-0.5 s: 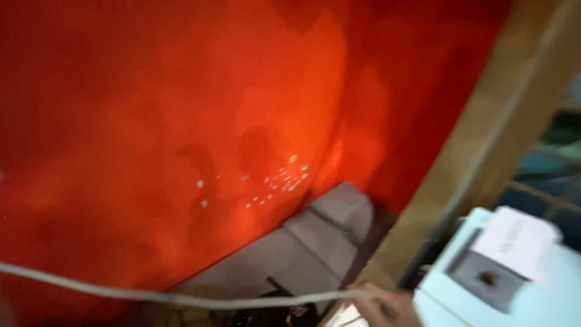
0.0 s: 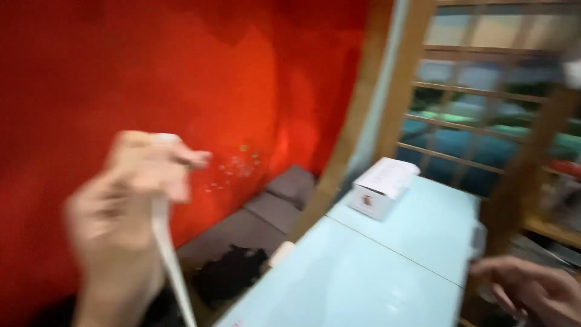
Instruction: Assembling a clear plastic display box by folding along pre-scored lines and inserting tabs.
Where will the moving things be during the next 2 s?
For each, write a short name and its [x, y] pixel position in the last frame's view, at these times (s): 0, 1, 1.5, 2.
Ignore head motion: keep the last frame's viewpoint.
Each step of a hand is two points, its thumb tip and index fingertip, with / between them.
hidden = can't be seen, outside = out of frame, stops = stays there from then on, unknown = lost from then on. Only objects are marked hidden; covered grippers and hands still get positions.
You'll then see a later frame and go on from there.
white power cord with plug: [163, 168] outside outside outside
left hand: [166, 168]/[180, 196] outside unknown
right hand: [510, 272]/[470, 270] outside outside outside

